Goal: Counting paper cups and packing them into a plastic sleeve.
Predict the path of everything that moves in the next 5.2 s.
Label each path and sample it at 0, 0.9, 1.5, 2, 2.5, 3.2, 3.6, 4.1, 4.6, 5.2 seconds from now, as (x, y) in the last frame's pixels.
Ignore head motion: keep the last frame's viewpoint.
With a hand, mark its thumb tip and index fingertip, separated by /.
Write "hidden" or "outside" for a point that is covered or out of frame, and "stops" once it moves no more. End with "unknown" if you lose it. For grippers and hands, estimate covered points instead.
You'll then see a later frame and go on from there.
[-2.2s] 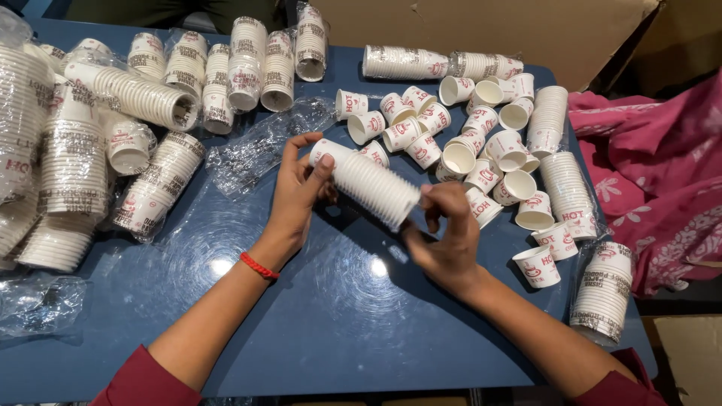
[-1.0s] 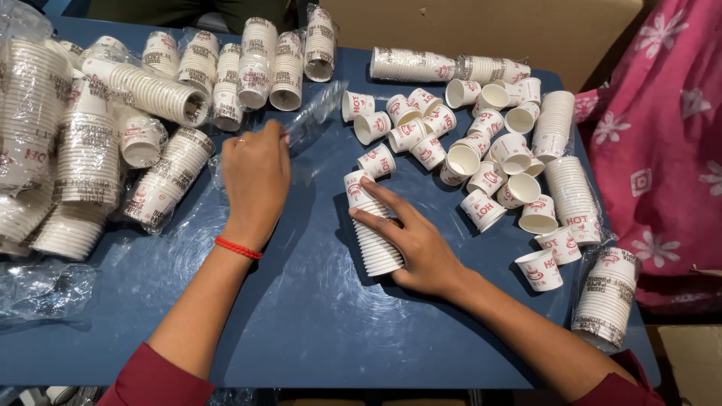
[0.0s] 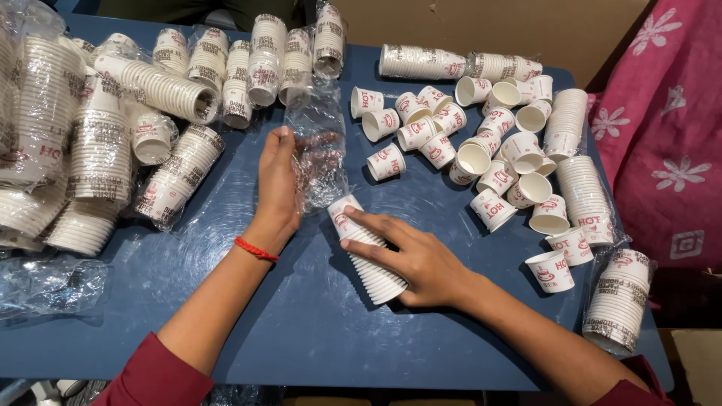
tall stack of white paper cups: (367, 250) (380, 227) (401, 208) (414, 201) (398, 223) (401, 218) (398, 219) (433, 189) (435, 189) (396, 210)
clear plastic sleeve: (316, 141) (341, 124) (351, 129) (337, 128) (383, 115) (379, 102) (382, 122) (347, 114) (321, 146) (348, 113)
left hand: (286, 129)/(299, 132) (353, 158)/(346, 135) (360, 166)/(354, 155) (355, 176)/(368, 160) (351, 181)/(373, 150) (355, 174)/(359, 154) (353, 175)/(356, 164) (351, 181)/(365, 168) (374, 199)/(383, 188) (345, 154)/(332, 148)
right hand: (386, 286)/(341, 247) (394, 264)/(356, 222) (407, 239)/(396, 188) (431, 226)/(414, 171) (398, 247)/(388, 198) (412, 242)/(393, 193) (406, 243)/(387, 197) (452, 202)/(428, 157) (452, 192)/(428, 158) (399, 237)/(392, 201)

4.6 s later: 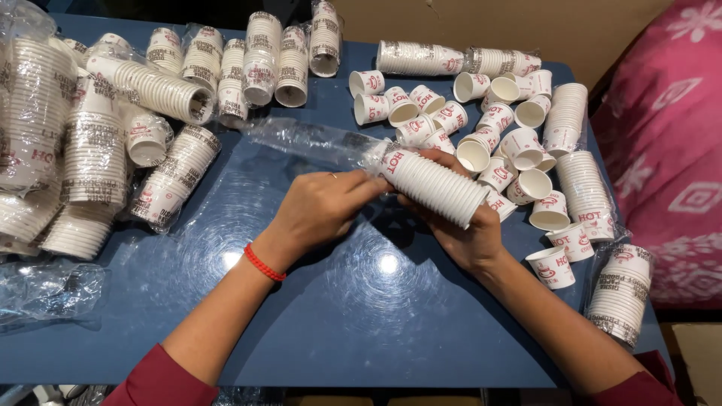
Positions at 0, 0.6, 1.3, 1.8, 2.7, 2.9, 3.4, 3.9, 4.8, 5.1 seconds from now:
tall stack of white paper cups: (433, 186) (394, 207) (397, 202) (381, 208) (386, 207) (390, 204) (380, 203) (398, 184) (366, 201) (378, 194)
clear plastic sleeve: (318, 143) (346, 110) (379, 114) (354, 122) (343, 143) (350, 128) (353, 145) (386, 163) (342, 179) (356, 166)
left hand: (372, 196)/(381, 185) (342, 151)/(330, 145) (387, 189)/(394, 166) (363, 192)/(390, 185) (370, 193)/(396, 186) (371, 190)/(393, 180) (371, 186)/(390, 177) (389, 193)/(362, 163) (417, 259)/(424, 246) (428, 263)/(432, 246)
right hand: (450, 189)/(426, 155) (397, 234)/(391, 198) (396, 230)/(402, 179) (387, 238)/(387, 199) (389, 235)/(390, 193) (397, 224)/(404, 202) (387, 227)/(406, 188) (418, 210)/(418, 185) (401, 229)/(408, 198) (400, 233)/(404, 196)

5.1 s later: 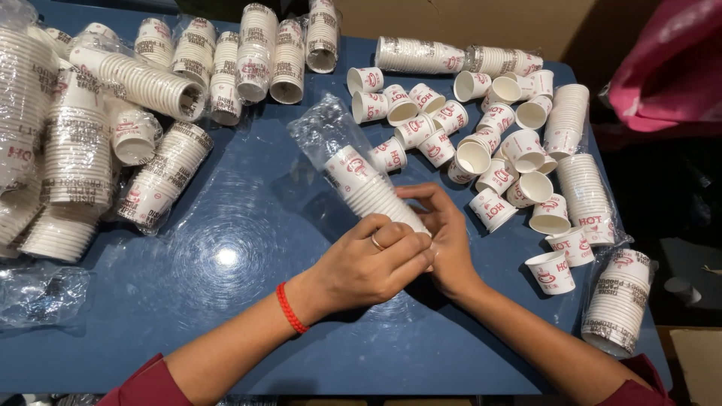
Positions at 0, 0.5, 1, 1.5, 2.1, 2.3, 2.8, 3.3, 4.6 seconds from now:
tall stack of white paper cups: (372, 195) (394, 186) (406, 170) (340, 165) (362, 159) (366, 149) (350, 148) (401, 179) (288, 52)
clear plastic sleeve: (350, 167) (384, 166) (401, 158) (344, 170) (362, 159) (368, 152) (352, 161) (402, 185) (288, 52)
left hand: (422, 267)/(427, 250) (425, 270)/(429, 251) (398, 214)/(383, 181) (334, 161)/(328, 145) (385, 203)/(336, 130) (392, 214)/(376, 151) (369, 197)/(330, 133) (385, 244)/(385, 160) (270, 114)/(313, 74)
right hand: (394, 235)/(398, 197) (430, 220)/(440, 206) (423, 201)/(451, 200) (405, 214)/(412, 210) (404, 241)/(388, 216) (397, 233)/(393, 222) (375, 267)/(363, 253) (410, 230)/(418, 230) (383, 233)/(385, 207)

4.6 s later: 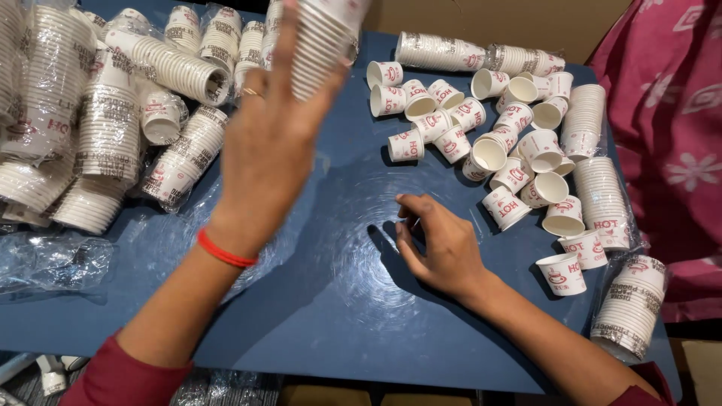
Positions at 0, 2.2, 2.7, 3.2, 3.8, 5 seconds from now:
tall stack of white paper cups: (316, 39) (232, 22) stops
clear plastic sleeve: (316, 39) (232, 22) stops
left hand: (296, 99)/(341, 60) (391, 277)/(408, 244) (394, 277)/(404, 247) (397, 277)/(405, 247) (392, 273)/(399, 244) (400, 273)/(404, 240)

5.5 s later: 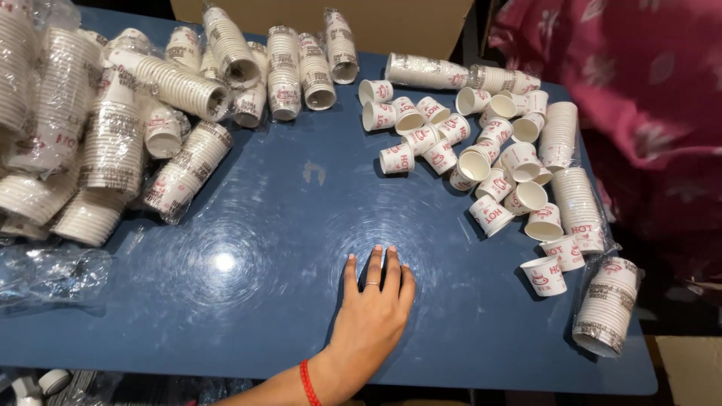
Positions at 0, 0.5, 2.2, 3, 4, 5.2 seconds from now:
clear plastic sleeve: hidden hidden hidden (244, 156) (240, 198) (240, 198)
white paper cup with red print: (396, 159) (396, 159) (396, 159) (396, 159) (352, 179) (438, 202)
white paper cup with red print: hidden hidden hidden hidden (419, 211) (397, 267)
white paper cup with red print: hidden (471, 216) (474, 193) stops
white paper cup with red print: hidden (470, 124) (450, 130) stops

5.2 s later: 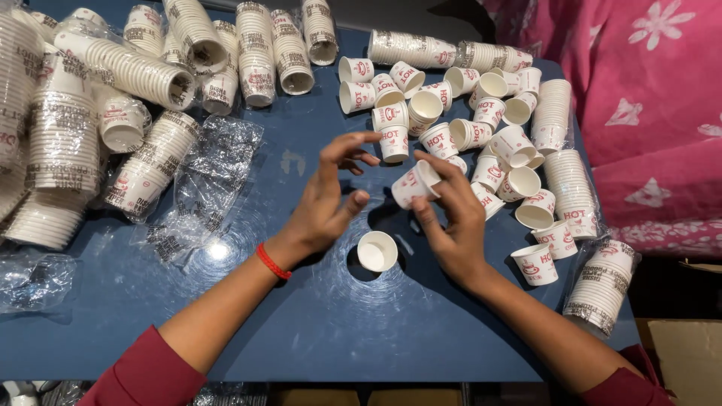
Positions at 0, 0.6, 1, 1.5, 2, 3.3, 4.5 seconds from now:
white paper cup with red print: (415, 184) (384, 253) (389, 246) (385, 244) (385, 244) (391, 231) (382, 223)
white paper cup with red print: (377, 253) (383, 257) (388, 250) (384, 247) (384, 247) (391, 233) (381, 227)
white paper cup with red print: (453, 167) (453, 167) (444, 177) (433, 172) (382, 242) (391, 229) (383, 220)
white paper cup with red print: (424, 111) (424, 111) (424, 111) (424, 111) (424, 111) (424, 111) (413, 91)
left hand: (378, 205)/(372, 143) (376, 275)/(390, 234) (379, 276)/(389, 235) (364, 235)/(397, 213) (367, 212)/(385, 200) (393, 258)/(387, 243) (366, 174)/(351, 134)
right hand: (413, 202)/(416, 193) (379, 267)/(376, 235) (432, 202)/(428, 183) (426, 196)/(430, 181) (367, 267)/(389, 253) (382, 260)/(384, 195) (406, 118)/(409, 113)

